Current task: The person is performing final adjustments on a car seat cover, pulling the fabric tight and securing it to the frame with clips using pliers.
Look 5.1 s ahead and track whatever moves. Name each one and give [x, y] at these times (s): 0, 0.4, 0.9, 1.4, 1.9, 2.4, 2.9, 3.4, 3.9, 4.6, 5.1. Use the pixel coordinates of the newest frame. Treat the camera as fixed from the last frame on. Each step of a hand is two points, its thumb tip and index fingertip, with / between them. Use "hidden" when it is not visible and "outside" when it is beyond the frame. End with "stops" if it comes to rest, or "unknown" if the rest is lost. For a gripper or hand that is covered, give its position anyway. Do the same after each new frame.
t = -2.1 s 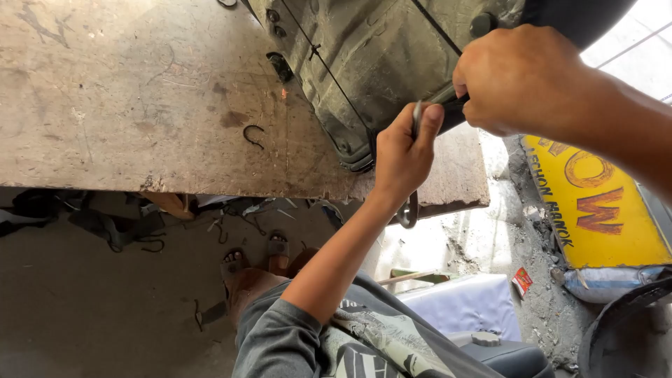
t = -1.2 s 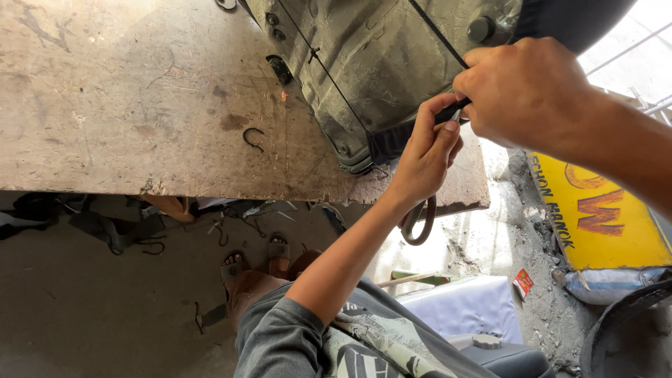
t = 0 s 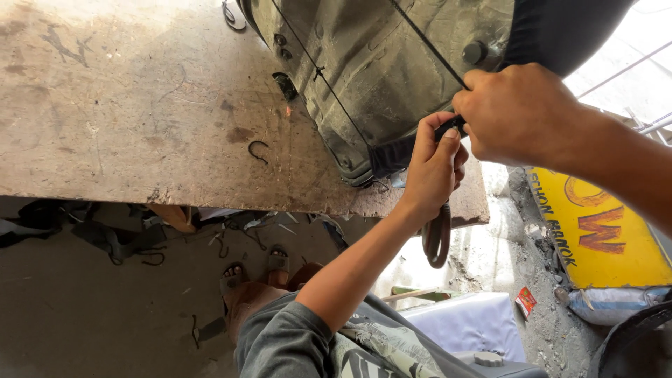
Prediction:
large dark-handled scissors: [441, 205] [450, 206] [431, 204] [431, 207] [436, 210] [439, 203] [426, 214] [429, 202] [444, 207] [445, 203] [433, 212]
left hand: [454, 130]/[459, 123] [454, 118]/[458, 122] [448, 147]/[455, 115] [451, 145]/[459, 117] [453, 137]/[459, 119] [455, 117]/[459, 118] [446, 159]/[448, 162] [443, 143]/[438, 131] [452, 123]/[464, 118] [461, 149]/[449, 145] [466, 166]/[471, 163]
right hand: [472, 126]/[472, 115] [473, 125]/[475, 117] [467, 116]/[468, 117] [460, 126]/[474, 116] [467, 123]/[478, 116] [478, 125]/[478, 120] [465, 136]/[477, 118] [465, 131]/[480, 121] [470, 127]/[477, 116] [482, 132]/[483, 126] [477, 127]/[478, 124]

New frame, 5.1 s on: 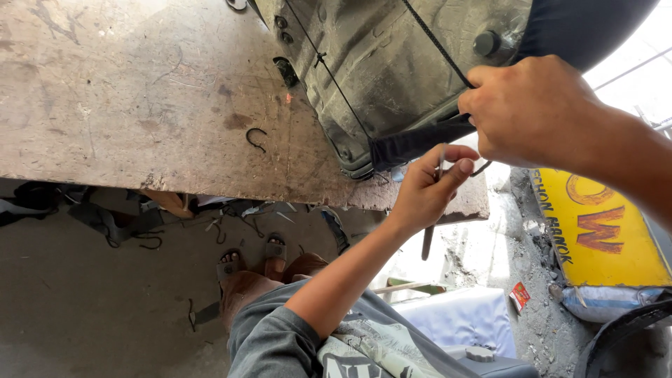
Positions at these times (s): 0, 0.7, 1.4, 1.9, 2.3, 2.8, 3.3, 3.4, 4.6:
large dark-handled scissors: [433, 210] [420, 170] [424, 162] [427, 193] [432, 193] stops
black braided cord: [438, 44] [437, 40] [433, 36] [434, 38] [433, 40] [432, 36] [425, 29] [427, 29] [419, 2]
left hand: [470, 163]/[475, 161] [452, 134]/[453, 126] [464, 120]/[437, 138] [453, 133]/[458, 107] [454, 128]/[463, 108] [453, 122]/[465, 107] [458, 111]/[464, 113] [457, 112]/[461, 115] [451, 119]/[458, 109]

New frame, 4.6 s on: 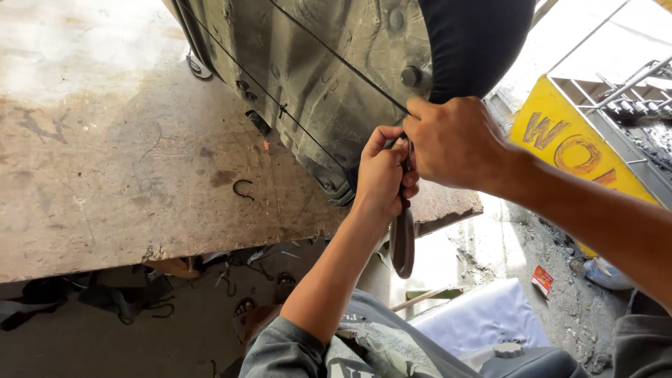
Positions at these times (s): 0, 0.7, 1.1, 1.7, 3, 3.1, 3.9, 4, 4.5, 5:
large dark-handled scissors: [403, 215] [342, 300] [383, 232] [406, 222] [414, 217] [403, 219] [409, 186] [408, 187] [397, 177] [395, 173]
black braided cord: [342, 60] [357, 77] [367, 85] [367, 84] [363, 79] [363, 80] [375, 90] [376, 89] [372, 87] [367, 82]
left hand: [401, 143]/[405, 134] [337, 252]/[353, 255] [392, 201]/[392, 183] [411, 178]/[415, 155] [414, 148]/[420, 153] [411, 162]/[415, 163] [418, 156]/[415, 162] [416, 155]/[413, 161] [406, 153]/[408, 158] [399, 156]/[401, 158]
right hand: [429, 138]/[422, 140] [442, 143]/[434, 144] [415, 143]/[430, 142] [414, 140]/[431, 140] [426, 135]/[433, 136] [423, 135]/[429, 136] [421, 147]/[424, 140] [421, 146]/[424, 138] stops

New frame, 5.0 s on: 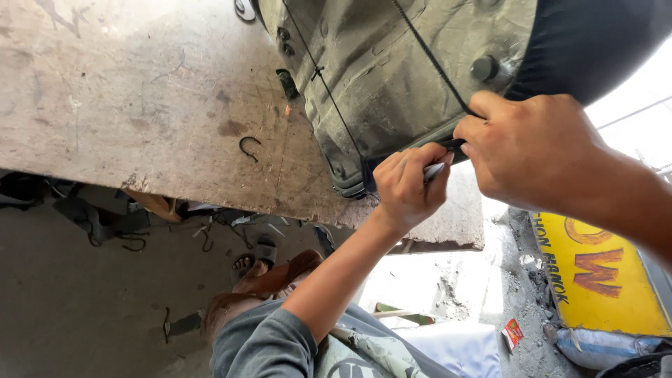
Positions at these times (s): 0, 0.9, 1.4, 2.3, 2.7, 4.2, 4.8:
large dark-handled scissors: [429, 173] [422, 215] [419, 214] [433, 227] [416, 227] [439, 195] [435, 212]
black braided cord: [432, 58] [428, 54] [426, 54] [426, 49] [419, 41] [427, 32] [433, 40]
left hand: [442, 155]/[443, 157] [437, 169]/[446, 133] [438, 169]/[447, 130] [448, 150]/[454, 134] [445, 148]/[462, 133] [455, 161]/[450, 138] [469, 145]/[466, 139]
right hand: [469, 146]/[480, 144] [470, 141]/[480, 144] [471, 139]/[477, 144] [488, 139]/[489, 145] [494, 134]/[490, 145] [477, 141]/[468, 135] [485, 137]/[492, 144]

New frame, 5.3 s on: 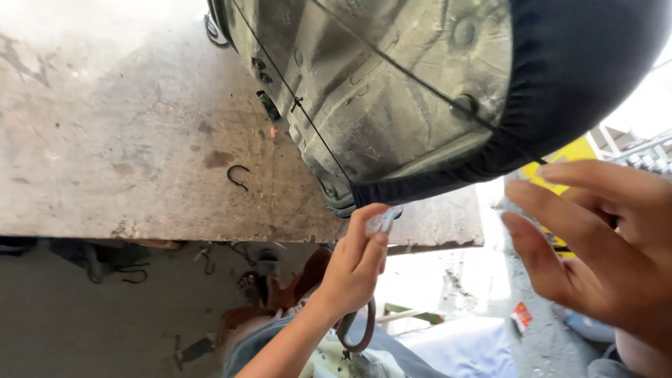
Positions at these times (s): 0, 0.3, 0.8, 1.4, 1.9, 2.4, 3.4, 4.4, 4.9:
large dark-handled scissors: [363, 286] [397, 265] [408, 275] [405, 277] [414, 283] [437, 282] [435, 265] [422, 259] [402, 235]
black braided cord: [420, 82] [386, 77] [370, 85] [415, 104] [422, 101] [408, 101] [404, 90] [408, 98] [402, 99]
left hand: [380, 234]/[388, 214] [425, 196]/[430, 168] [422, 202]/[430, 178] [420, 216]/[427, 180] [426, 208]/[436, 183] [439, 201]/[444, 180] [478, 232]/[470, 234] [446, 218]/[447, 216] [420, 196]/[418, 209]
right hand: [516, 212]/[519, 186] [493, 168]/[457, 156] [473, 170]/[466, 183] [465, 185]/[456, 181] [460, 180]/[476, 182] [472, 189]/[476, 187] [470, 186]/[476, 186] [444, 171]/[432, 167] [441, 176]/[439, 172]

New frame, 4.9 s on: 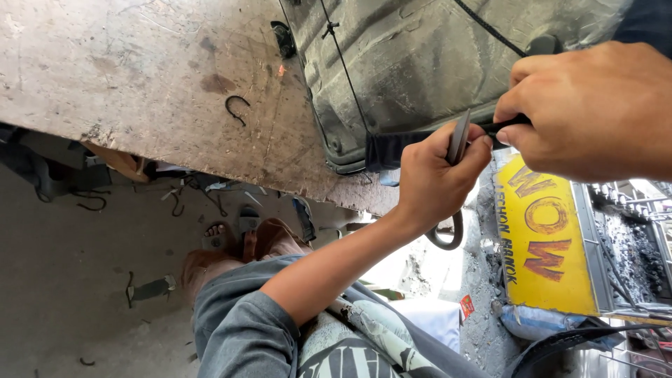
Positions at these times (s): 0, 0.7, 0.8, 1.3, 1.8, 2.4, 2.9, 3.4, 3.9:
large dark-handled scissors: [452, 181] [448, 209] [448, 210] [450, 212] [464, 223] [478, 205] [459, 203] [442, 209] [463, 206]
motorcycle seat with dark cover: [457, 55] [457, 55] [457, 55] [457, 55] [457, 55] [505, 12] stops
black braided cord: [490, 29] [501, 32] [496, 32] [492, 29] [487, 10] [465, 16] [443, 20] [446, 21] [453, 26]
left hand: [485, 140]/[478, 155] [486, 151]/[480, 104] [486, 150]/[491, 112] [483, 145]/[490, 119] [488, 134]/[495, 115] [493, 126]/[501, 107] [500, 125]/[498, 116] [505, 114]/[507, 112] [501, 108]/[503, 115]
right hand: [511, 123]/[500, 125] [519, 120]/[522, 117] [519, 116]/[524, 119] [510, 115]/[526, 121] [537, 121]/[536, 130] [524, 116]/[527, 110] [532, 108]/[526, 115] [525, 103]/[533, 119] [514, 132]/[532, 113]

